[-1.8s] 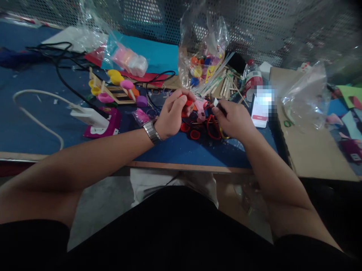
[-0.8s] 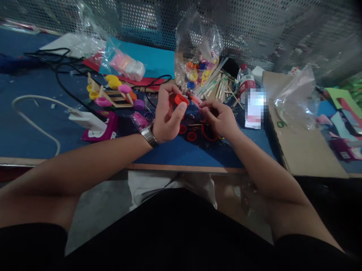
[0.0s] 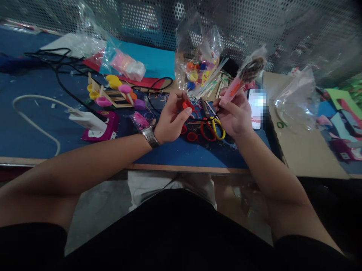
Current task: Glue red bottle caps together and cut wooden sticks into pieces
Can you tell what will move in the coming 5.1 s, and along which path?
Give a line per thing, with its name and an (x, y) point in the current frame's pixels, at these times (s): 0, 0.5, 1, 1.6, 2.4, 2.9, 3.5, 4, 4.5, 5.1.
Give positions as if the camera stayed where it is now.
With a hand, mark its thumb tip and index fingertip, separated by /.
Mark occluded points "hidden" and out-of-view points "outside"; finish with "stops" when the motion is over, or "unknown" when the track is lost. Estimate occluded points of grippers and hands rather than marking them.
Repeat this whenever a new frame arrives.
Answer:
red bottle cap: (188, 106) (183, 96) (182, 97) (196, 109) (198, 113) (198, 113) (199, 114) (199, 113) (195, 108) (198, 112)
pink hot glue gun: (241, 80) (231, 83) (225, 90) (231, 107) stops
left hand: (193, 108)/(188, 102) (183, 93)/(184, 92) (179, 91)/(183, 96) (201, 114)/(196, 105) (200, 124)/(201, 109) (201, 125)/(202, 109) (200, 126)/(201, 109) (199, 125)/(200, 108) (196, 121)/(197, 103) (198, 125)/(199, 106)
right hand: (219, 93)/(216, 82) (219, 101)/(211, 95) (208, 102)/(213, 112) (212, 118)/(216, 111) (212, 119)/(217, 115) unknown

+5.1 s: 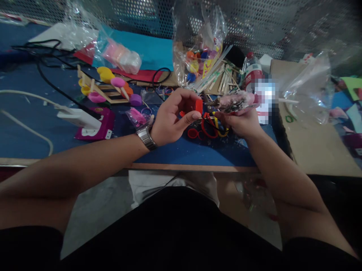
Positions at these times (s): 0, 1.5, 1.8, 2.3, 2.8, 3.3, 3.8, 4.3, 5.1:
red bottle cap: (199, 106) (199, 105) (199, 106) (198, 105) (198, 104) (197, 103) (197, 104) (196, 103) (193, 98)
left hand: (199, 120)/(199, 100) (197, 116)/(198, 99) (198, 116)/(199, 99) (198, 116)/(199, 99) (197, 114)/(197, 99) (196, 113)/(197, 98) (193, 111)/(196, 98) (193, 110)/(195, 97) (191, 102)/(193, 89)

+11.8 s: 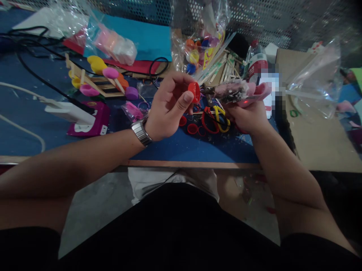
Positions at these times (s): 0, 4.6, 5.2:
red bottle cap: (194, 93) (190, 83) (155, 50)
pink hot glue gun: (239, 92) hidden (213, 110)
left hand: (190, 96)/(193, 85) (188, 93)/(187, 76) (139, 44)/(155, 49)

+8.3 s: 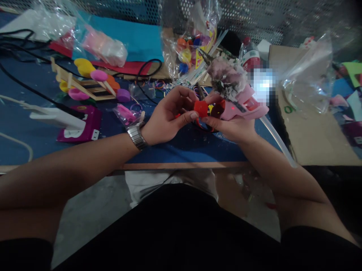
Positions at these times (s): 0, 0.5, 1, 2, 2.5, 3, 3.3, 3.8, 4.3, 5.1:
red bottle cap: (198, 108) (197, 109) (198, 110) (199, 104) (198, 105) (198, 106) (197, 104) (189, 95) (203, 139) (203, 137)
red bottle cap: (204, 109) (203, 109) (204, 108) (205, 104) (204, 104) (203, 106) (204, 104) (197, 96) (209, 142) (210, 140)
pink hot glue gun: (236, 90) (236, 89) (232, 89) (226, 87) (226, 88) (226, 89) (225, 88) (232, 75) (220, 82) (213, 82)
left hand: (201, 118)/(194, 104) (200, 119)/(195, 103) (200, 121)/(194, 104) (200, 116)/(197, 98) (201, 118)/(195, 105) (201, 119)/(199, 104) (201, 118)/(200, 99) (193, 106)/(191, 89) (203, 152)/(211, 137) (205, 149)/(209, 135)

